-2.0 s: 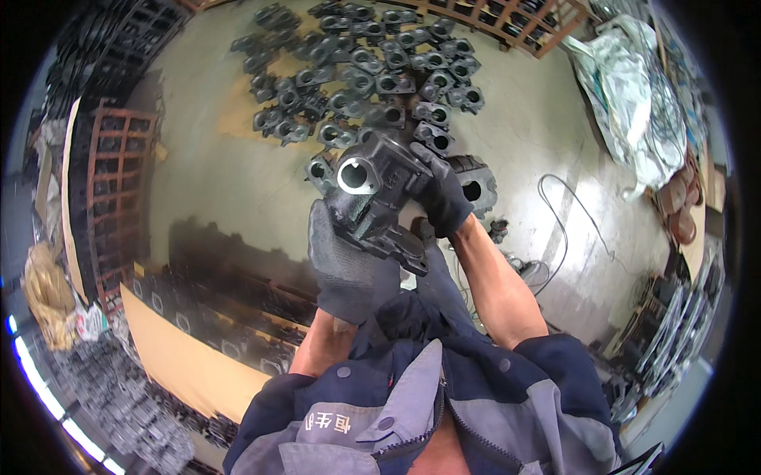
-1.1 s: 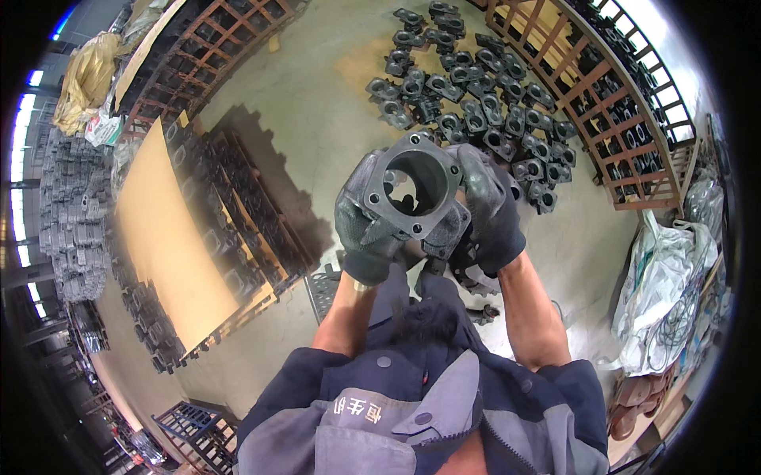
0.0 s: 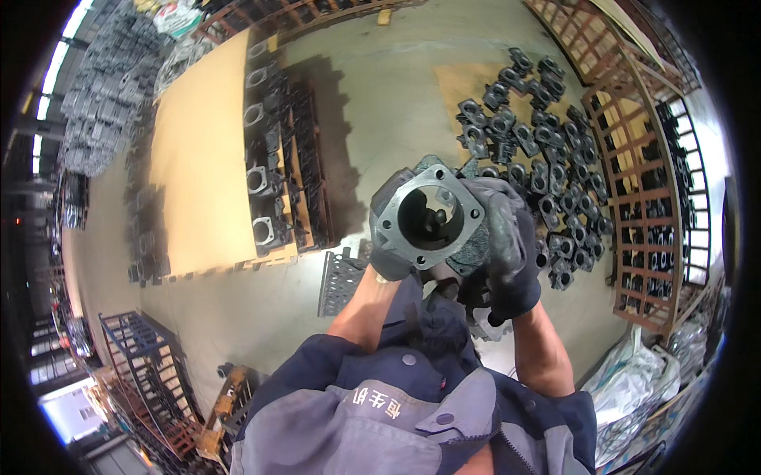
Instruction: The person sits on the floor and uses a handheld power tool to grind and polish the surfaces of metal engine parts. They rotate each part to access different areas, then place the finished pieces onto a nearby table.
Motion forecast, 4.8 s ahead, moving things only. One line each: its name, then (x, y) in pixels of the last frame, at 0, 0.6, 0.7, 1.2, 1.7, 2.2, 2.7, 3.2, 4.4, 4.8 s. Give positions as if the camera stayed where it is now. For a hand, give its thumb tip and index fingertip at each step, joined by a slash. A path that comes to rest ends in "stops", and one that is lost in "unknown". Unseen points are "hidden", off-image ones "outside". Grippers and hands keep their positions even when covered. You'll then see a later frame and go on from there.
dark cast metal flanged housing: (433, 220) (388, 184) (387, 177) (387, 162) (373, 160) (375, 152) (387, 146) (385, 153) (379, 166) (374, 178)
left hand: (434, 220)/(425, 192) (397, 184)/(373, 155) (354, 177)/(364, 156) (334, 169)/(353, 154) (316, 165)/(338, 150) (318, 162)/(335, 152) (330, 147)/(349, 138) (321, 171)/(353, 151) (331, 179)/(342, 168) (324, 192)/(332, 182)
right hand: (490, 205)/(466, 188) (427, 148)/(414, 144) (432, 157)/(424, 132) (417, 134)/(401, 130) (404, 150)/(387, 142) (398, 150)/(385, 141) (412, 153)/(401, 140) (410, 155)/(397, 147) (403, 154)/(391, 149) (405, 156)/(393, 157)

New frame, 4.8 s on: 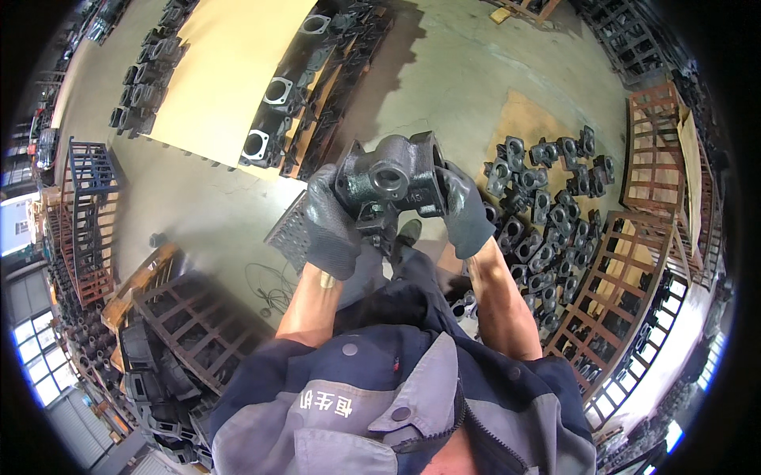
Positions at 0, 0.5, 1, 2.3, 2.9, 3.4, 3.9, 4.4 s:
dark cast metal flanged housing: (390, 184) (384, 186) (394, 187) (352, 192) (332, 107) (328, 54) (280, 45) (272, 35)
left hand: (333, 167)/(346, 164) (322, 168)/(352, 159) (342, 164)/(368, 167) (270, 212)/(257, 190) (219, 120)/(246, 106) (258, 78)/(269, 69) (221, 70)/(230, 60) (221, 63)/(209, 54)
right hand: (434, 182)/(421, 171) (434, 173)/(412, 174) (420, 201)/(411, 184) (373, 184)/(366, 169) (382, 95)/(368, 86) (339, 52)/(335, 43) (296, 58)/(291, 41) (290, 36)/(283, 32)

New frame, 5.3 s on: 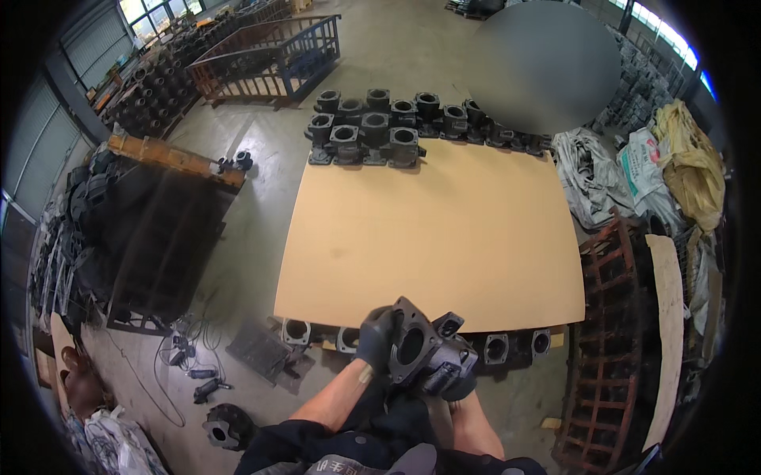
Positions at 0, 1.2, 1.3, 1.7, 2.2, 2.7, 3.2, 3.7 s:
dark cast metal flanged housing: (428, 350) (460, 284) (462, 276) (483, 241) (472, 212) (471, 220) (468, 197) (467, 178)
left hand: (391, 309)/(397, 307) (446, 255)/(443, 275) (438, 250)/(436, 261) (384, 230)/(371, 216) stops
right hand: (431, 348)/(424, 337) (473, 299)/(465, 302) (481, 289)/(471, 293) (497, 239)/(492, 247) (479, 206)/(478, 215) (479, 206)/(488, 212) (476, 190)/(482, 194) (482, 175)/(484, 183)

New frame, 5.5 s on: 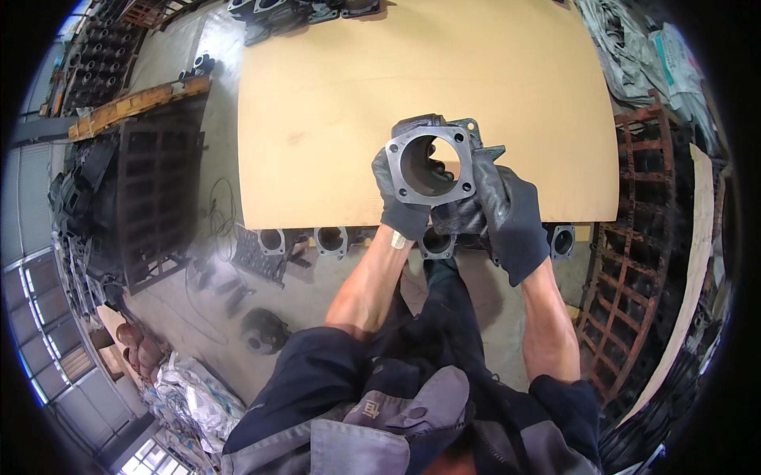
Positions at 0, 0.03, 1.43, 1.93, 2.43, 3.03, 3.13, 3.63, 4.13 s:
dark cast metal flanged housing: (438, 170) (439, 169) (484, 164) (479, 119) (466, 26) outside outside outside outside
left hand: (397, 145)/(412, 133) (398, 146)/(411, 133) (498, 192)/(496, 145) (391, 88)/(378, 79) (372, 105)/(352, 88) (374, 108)/(354, 92) unknown
right hand: (479, 172)/(472, 171) (481, 170)/(472, 170) (501, 162)/(494, 160) (501, 114)/(501, 124) (478, 14)/(480, 23) outside outside outside outside

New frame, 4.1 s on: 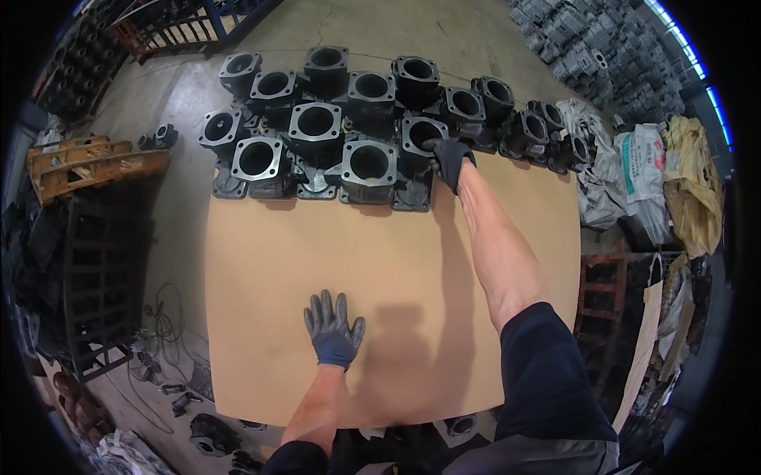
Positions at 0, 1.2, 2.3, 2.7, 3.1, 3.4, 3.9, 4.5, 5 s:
dark cast metal flanged housing: hidden hidden (309, 456) (309, 456) (309, 456) (309, 456) (309, 456) (316, 447) (296, 446)
left hand: (360, 320)/(340, 296) (363, 316)/(343, 292) outside outside outside outside (286, 449)/(294, 450) (323, 441)/(327, 444) (296, 439)/(301, 437)
right hand: (425, 142)/(426, 148) (440, 179)/(435, 186) (331, 410)/(337, 402) (259, 459)/(259, 449) (205, 442)/(205, 434) (163, 421)/(164, 414) (162, 402)/(162, 398) (181, 396)/(180, 391) (171, 380)/(172, 376)

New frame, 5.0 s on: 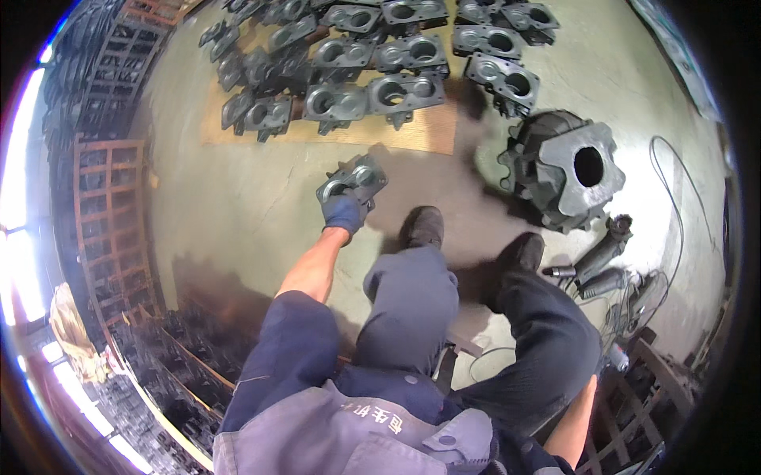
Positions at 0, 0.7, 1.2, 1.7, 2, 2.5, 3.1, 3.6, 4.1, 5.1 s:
dark cast metal flanged housing: (353, 183) (565, 171) (591, 185) (588, 183) (576, 149) (563, 134) (593, 136) (597, 164) (591, 175) (595, 167)
left hand: (354, 197)/(349, 197) (579, 149)/(548, 137) (586, 165)/(594, 152) (586, 138)/(580, 134) (546, 105)/(550, 112) (539, 106)/(545, 106) (574, 110)/(577, 107) (605, 135)/(599, 131) (583, 134)/(592, 137) (633, 129)/(619, 121)
right hand: (583, 328)/(581, 328) (587, 241)/(585, 226) (609, 213)/(603, 199) (633, 183)/(616, 174) (647, 181)/(623, 166) (593, 170)/(603, 158) (613, 166)/(613, 160) (619, 185)/(605, 191) (603, 199)/(589, 207) (591, 252)/(592, 262)

